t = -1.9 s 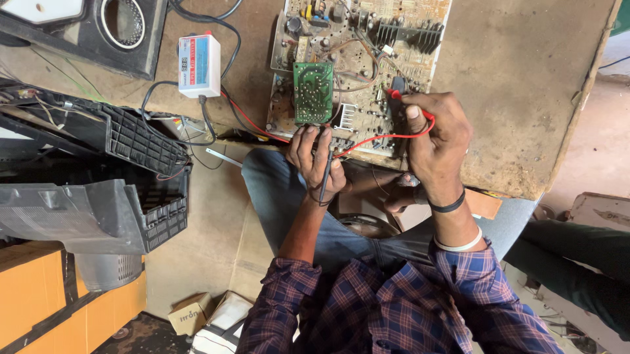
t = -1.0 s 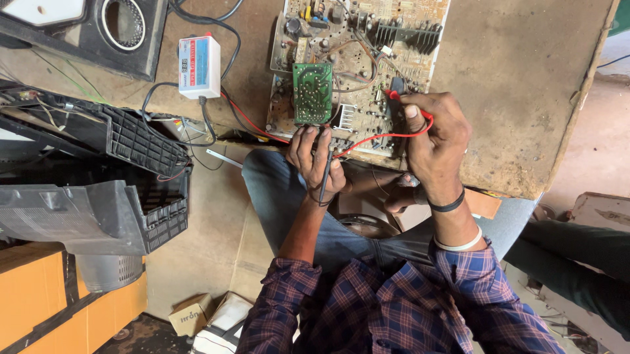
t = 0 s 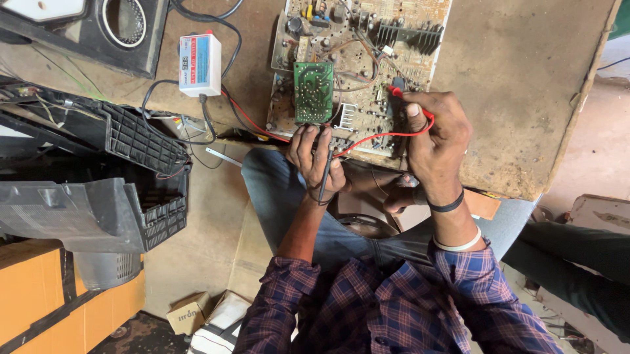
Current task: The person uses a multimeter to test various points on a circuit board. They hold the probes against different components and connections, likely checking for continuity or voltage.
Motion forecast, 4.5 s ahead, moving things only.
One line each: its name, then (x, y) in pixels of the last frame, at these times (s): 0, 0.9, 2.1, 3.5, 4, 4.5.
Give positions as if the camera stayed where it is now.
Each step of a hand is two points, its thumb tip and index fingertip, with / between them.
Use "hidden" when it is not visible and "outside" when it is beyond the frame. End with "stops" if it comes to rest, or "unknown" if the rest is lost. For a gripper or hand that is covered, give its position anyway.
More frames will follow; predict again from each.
red test probe: (409, 100) (409, 100) (395, 146) (385, 147) (385, 145) (386, 141)
right hand: (410, 105)/(410, 96) (408, 106)/(409, 98) (393, 140)/(396, 138) (381, 143)/(384, 138) (382, 140)/(384, 137) (382, 138)/(384, 133)

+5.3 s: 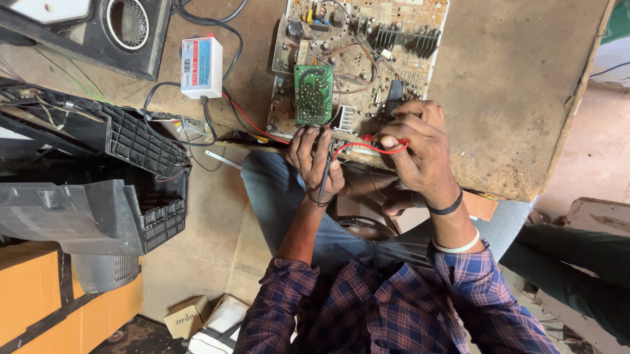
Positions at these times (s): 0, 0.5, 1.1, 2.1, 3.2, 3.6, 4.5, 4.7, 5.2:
red test probe: (385, 141) (386, 142) (385, 143) (389, 140) (396, 138) (393, 138) (391, 139) (390, 139) (391, 129)
right hand: (381, 138)/(383, 133) (382, 140)/(385, 136) (382, 140)/(384, 136) (385, 135)/(386, 133) (393, 129)/(395, 133) (388, 131)/(391, 131) (384, 134)/(388, 131) (384, 134)/(387, 131) (388, 126)/(388, 123)

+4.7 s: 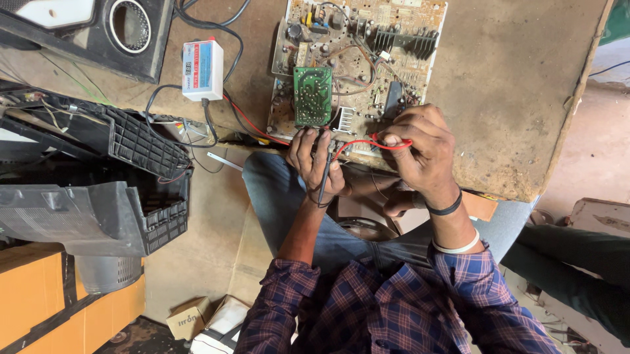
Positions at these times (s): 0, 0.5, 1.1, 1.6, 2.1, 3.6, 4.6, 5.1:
red test probe: (390, 140) (391, 130) (392, 132) (390, 133) (388, 129) (390, 128) (389, 127) (391, 121)
right hand: (383, 136)/(387, 132) (387, 127)/(387, 124) (388, 126)/(389, 126) (385, 129)/(386, 128) (385, 126)/(384, 124) (387, 125)/(385, 123) (388, 123)/(386, 121) (390, 118)/(386, 114)

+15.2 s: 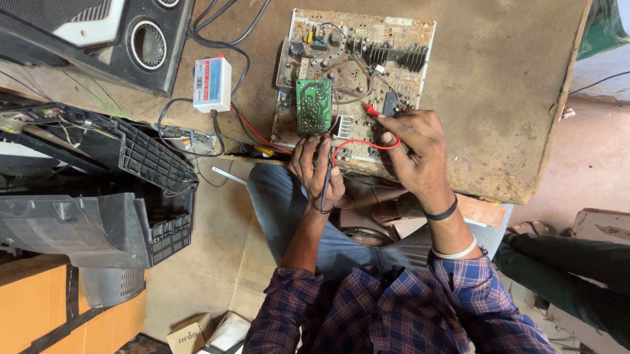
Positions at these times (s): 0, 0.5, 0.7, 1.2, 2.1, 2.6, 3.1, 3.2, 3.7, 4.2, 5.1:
red test probe: (380, 120) (376, 117) (372, 118) (363, 131) (368, 130) (368, 128) (368, 128) (368, 127) (368, 127) (370, 128) (425, 116)
right hand: (384, 136)/(383, 118) (392, 151)/(383, 120) (385, 143)/(380, 122) (372, 164)/(367, 145) (368, 161)/(367, 144) (368, 161)/(366, 144) (368, 160)/(367, 143) (369, 161)/(367, 144) (370, 161)/(366, 144) (369, 162)/(369, 145) (426, 140)/(427, 127)

